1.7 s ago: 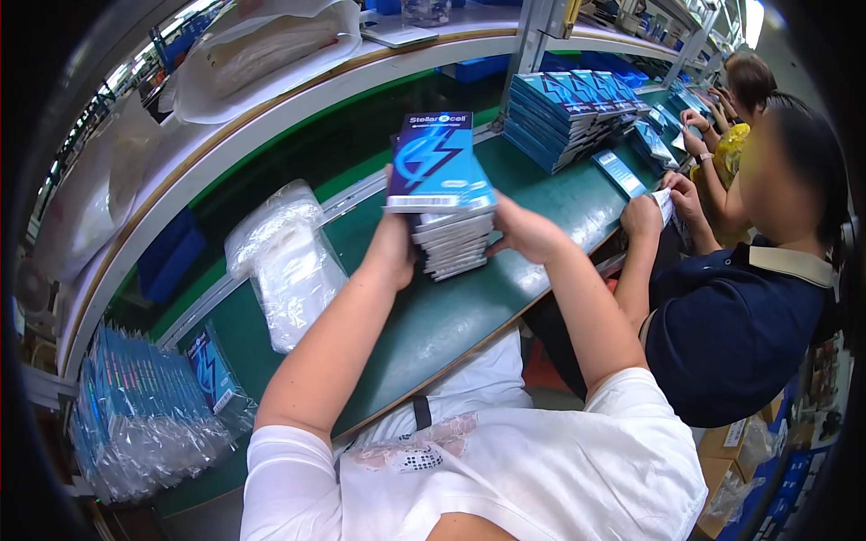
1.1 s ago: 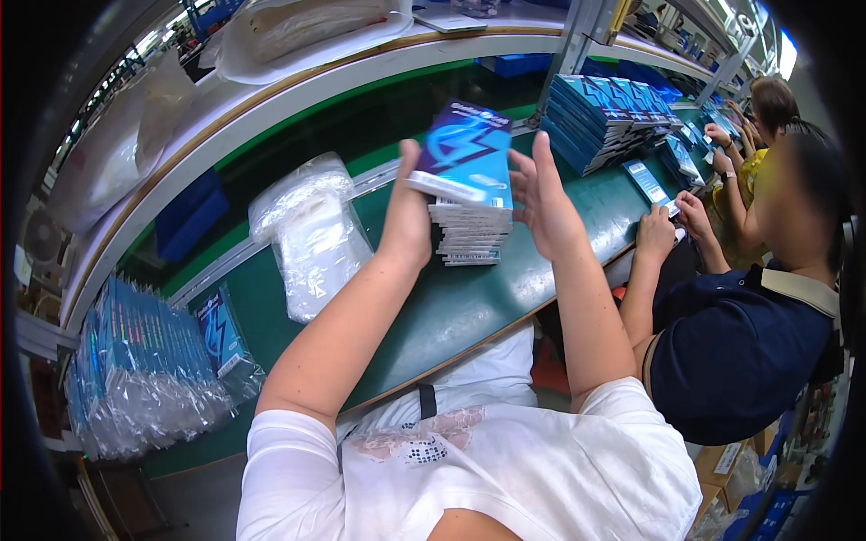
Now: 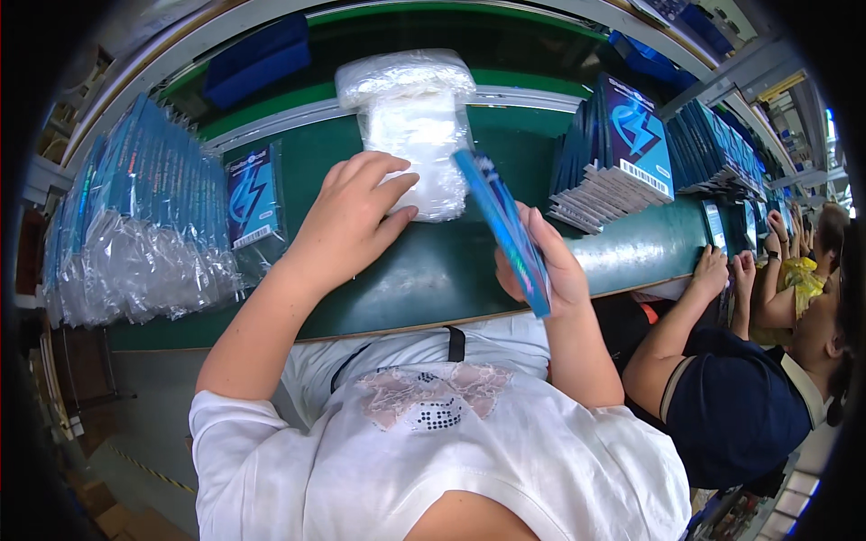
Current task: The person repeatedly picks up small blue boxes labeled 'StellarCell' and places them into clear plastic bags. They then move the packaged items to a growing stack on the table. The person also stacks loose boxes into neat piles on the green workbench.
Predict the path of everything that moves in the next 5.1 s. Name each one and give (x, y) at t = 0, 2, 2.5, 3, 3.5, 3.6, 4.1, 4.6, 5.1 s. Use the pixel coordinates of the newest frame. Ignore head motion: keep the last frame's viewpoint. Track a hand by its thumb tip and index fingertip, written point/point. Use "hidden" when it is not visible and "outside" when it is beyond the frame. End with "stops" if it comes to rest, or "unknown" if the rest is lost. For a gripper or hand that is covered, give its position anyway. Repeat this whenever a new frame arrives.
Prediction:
blue StellarCell box: (503, 233) (506, 234) (434, 268) (442, 260) (399, 221) (413, 202) (435, 237) (249, 194) (251, 198)
clear plastic bag: (417, 160) (416, 158) (420, 150) (419, 165) (370, 182) (408, 177) (426, 250) (253, 205) (254, 218)
left hand: (407, 210)/(413, 179) (385, 200)/(405, 183) (387, 215)/(395, 202) (393, 243)/(403, 219) (365, 210)/(370, 182) (402, 239)/(411, 207) (392, 243)/(417, 221) (290, 221)/(248, 197) (389, 203)/(399, 192)
right hand: (541, 215)/(497, 210) (528, 231)/(494, 205) (449, 248)/(419, 210) (456, 240)/(454, 215) (420, 299)/(432, 226) (431, 292)/(474, 175) (408, 373)/(363, 367) (478, 318)/(461, 283) (618, 113)/(650, 134)

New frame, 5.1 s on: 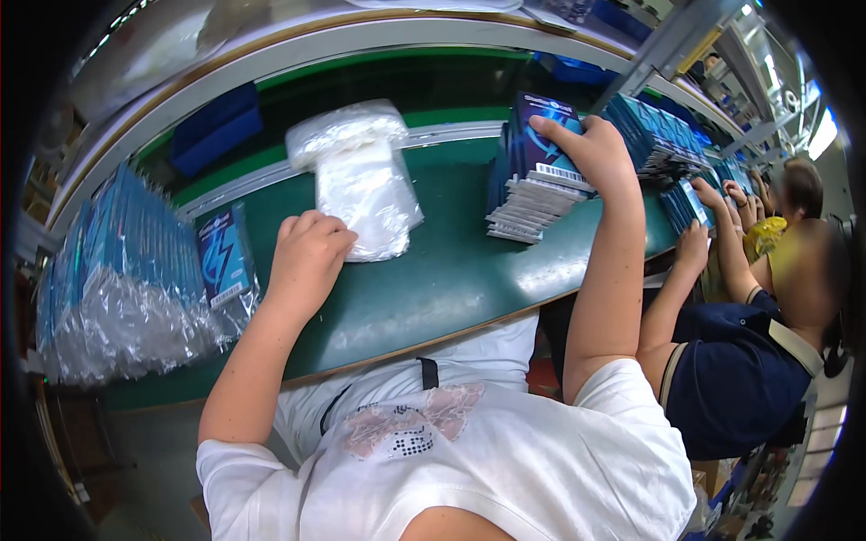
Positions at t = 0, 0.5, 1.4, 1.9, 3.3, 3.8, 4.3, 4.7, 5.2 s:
blue StellarCell box: (552, 139) (422, 289) (410, 272) (403, 249) (216, 248) (219, 257) stops
blue StellarCell box: hidden (546, 147) (546, 147) (546, 147) (546, 147) (549, 144) (526, 173) (381, 297) (386, 283)
clear plastic bag: (367, 203) (366, 193) (360, 190) (376, 210) (220, 258) (224, 273) stops
left hand: (344, 248)/(351, 237) (341, 245)/(345, 232) (341, 239)/(345, 228) (362, 243)/(359, 226) (253, 278)/(234, 250) (336, 239)/(344, 223) (340, 225)/(344, 209) (345, 222)/(345, 212) (326, 232)/(332, 218)
right hand: (536, 126)/(575, 138) (435, 245)/(405, 228) (413, 252)/(405, 226) (428, 222)/(433, 237) (386, 307)/(370, 266) (529, 127)/(577, 135) (571, 140)/(555, 130) (395, 272)/(359, 252) (389, 268)/(379, 235)

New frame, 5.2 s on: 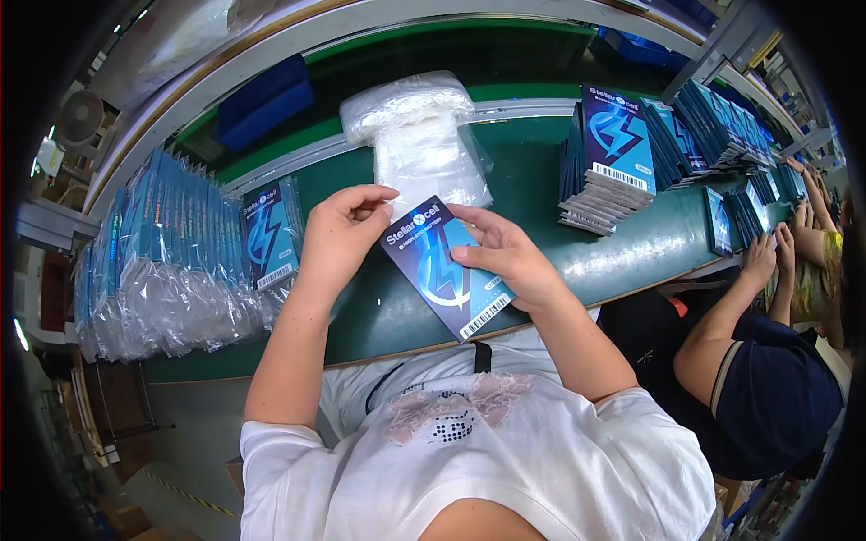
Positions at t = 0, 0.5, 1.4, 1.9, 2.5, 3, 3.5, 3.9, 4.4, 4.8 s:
blue StellarCell box: (449, 268) (437, 255) (475, 300) (378, 230) (359, 227) (267, 229) (265, 244) stops
blue StellarCell box: (617, 138) (617, 138) (617, 138) (617, 138) (617, 138) (617, 138) (617, 138) (619, 109) (468, 282) (470, 255)
clear plastic bag: (428, 170) (427, 190) (474, 295) (378, 258) (370, 251) (275, 243) (271, 261) stops
clear plastic bag: hidden hidden (429, 198) (429, 198) (429, 198) (429, 198) (426, 191) (429, 185) (430, 174) (427, 168)
left hand: (387, 210)/(393, 195) (393, 261)/(395, 225) (406, 305)/(454, 311) (364, 259)/(401, 213) (336, 253)/(369, 224) (303, 254)/(282, 215) (408, 213)/(424, 200) (410, 196)/(416, 188) (418, 200)/(419, 189) (390, 207)/(399, 194)
right hand: (455, 253)/(443, 215) (453, 245)/(461, 238) (509, 285)/(499, 262) (440, 396)/(416, 379) (425, 333)/(424, 332) (435, 347)/(429, 335) (606, 95)/(670, 87) (602, 129)/(656, 72) (483, 254)/(452, 223) (480, 233)/(461, 207)

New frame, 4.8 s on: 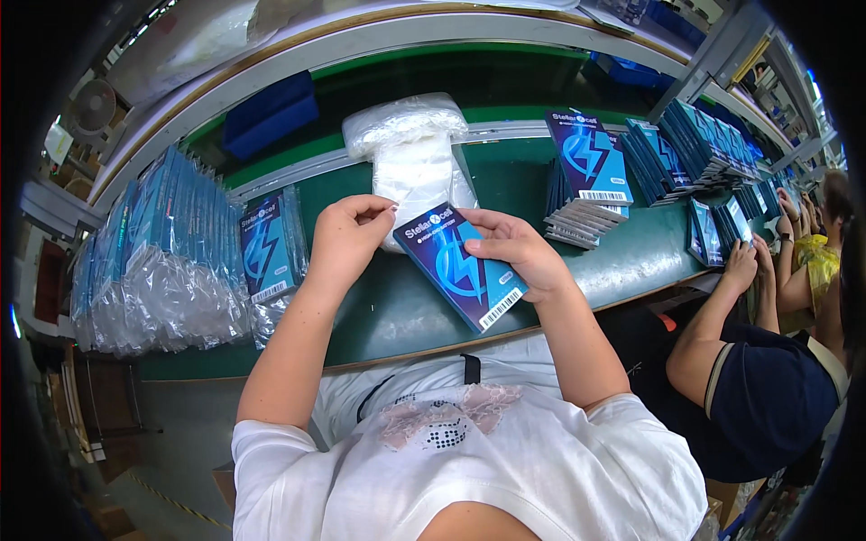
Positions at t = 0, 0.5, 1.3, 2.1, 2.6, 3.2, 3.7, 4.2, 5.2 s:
blue StellarCell box: (460, 266) (430, 253) (464, 270) (262, 245) (262, 245) (262, 245) (262, 245) (262, 245) hidden
blue StellarCell box: (590, 157) (590, 157) (590, 157) (590, 157) (591, 143) (433, 278) (440, 253) (413, 195) (272, 226)
clear plastic bag: (421, 183) (412, 199) (450, 284) (269, 264) (269, 264) (269, 264) (269, 264) (269, 264) hidden
clear plastic bag: hidden hidden (415, 198) (418, 200) (420, 200) (418, 190) (424, 204) (404, 185) (277, 243)
left hand: (385, 220)/(394, 208) (412, 222)/(407, 209) (393, 279)/(424, 261) (376, 229)/(392, 212) (400, 231)/(402, 224) (383, 225)/(389, 217) (403, 232)/(393, 218) (410, 254)/(423, 231) (281, 267)/(261, 215)
right hand: (469, 245)/(452, 222) (452, 249)/(463, 248) (397, 357)/(372, 344) (571, 120)/(634, 94) (569, 166)/(629, 109) (449, 255)/(426, 232) (460, 240)/(467, 249) (437, 266)/(462, 176) (459, 286)/(459, 206)

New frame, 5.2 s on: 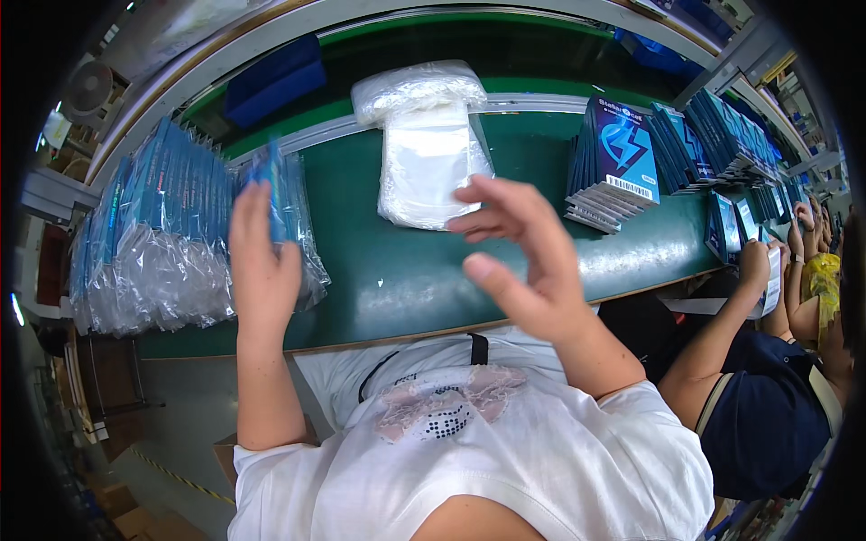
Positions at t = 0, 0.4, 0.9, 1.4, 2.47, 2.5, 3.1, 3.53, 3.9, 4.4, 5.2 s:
blue StellarCell box: (273, 196) (257, 213) stops
blue StellarCell box: (625, 150) (625, 150) (637, 124) (463, 261) (459, 233) (458, 233) (406, 199) (389, 184) (389, 191) (402, 184) (526, 216)
clear plastic bag: (277, 214) (265, 233) stops
clear plastic bag: (432, 169) (432, 169) (437, 170) (442, 151) (429, 159) (430, 159) (344, 140) (311, 138) (318, 150) (296, 153) (521, 218)
left hand: (282, 239)/(261, 185) (378, 178)/(368, 145) (391, 203)/(408, 191) (407, 186)/(420, 171) (390, 187)/(395, 176) (392, 190)/(397, 177) (378, 173)/(390, 155) (355, 168)/(354, 145) (357, 175)/(354, 150) (370, 185)/(365, 162) (455, 275)/(474, 254)
right hand: (476, 266)/(479, 179) (635, 116)/(671, 109) (606, 135)/(668, 96) (479, 230)/(448, 207) (467, 210)/(454, 187) (469, 207)/(459, 184) (452, 224)/(449, 213) (438, 230)/(441, 238) (426, 254)/(413, 256) (458, 227)/(448, 210) (557, 226)/(548, 219)

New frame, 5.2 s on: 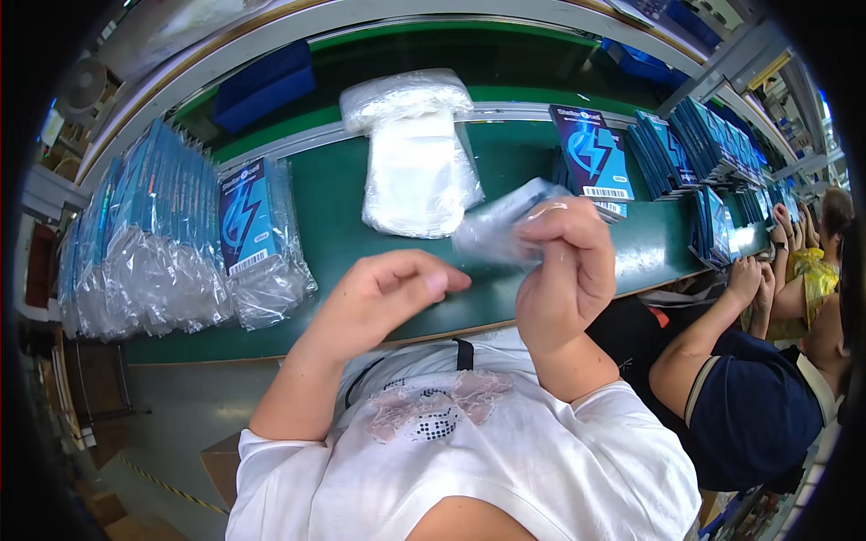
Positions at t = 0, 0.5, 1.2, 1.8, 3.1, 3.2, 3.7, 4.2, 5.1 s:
blue StellarCell box: (511, 223) (282, 167) (240, 214) (240, 214) (240, 214) (240, 214) (240, 214) (240, 214) hidden
blue StellarCell box: (591, 153) (591, 153) (591, 153) (522, 192) (428, 222) (426, 220) (393, 188) (484, 246) (234, 219)
clear plastic bag: (507, 226) (280, 180) (250, 236) (250, 236) (250, 236) (250, 236) (250, 236) (250, 236) hidden
clear plastic bag: (418, 176) (418, 176) (418, 176) (422, 173) (421, 163) (423, 167) (387, 178) (462, 279) (248, 245)
left hand: (441, 281)/(460, 261) (276, 234)/(252, 180) (382, 213)/(394, 198) (385, 195)/(396, 185) (393, 217)/(404, 195) (395, 210)/(388, 187) (381, 234)/(396, 209) (382, 243)/(437, 254) (389, 229)/(401, 205)
right hand: (542, 234)/(533, 227) (395, 344)/(340, 286) (558, 148)/(622, 117) (531, 175)/(510, 154) (443, 213)/(448, 202) (445, 212)/(453, 214) (422, 266)/(452, 151) (454, 288)/(444, 254) (561, 154)/(616, 138)

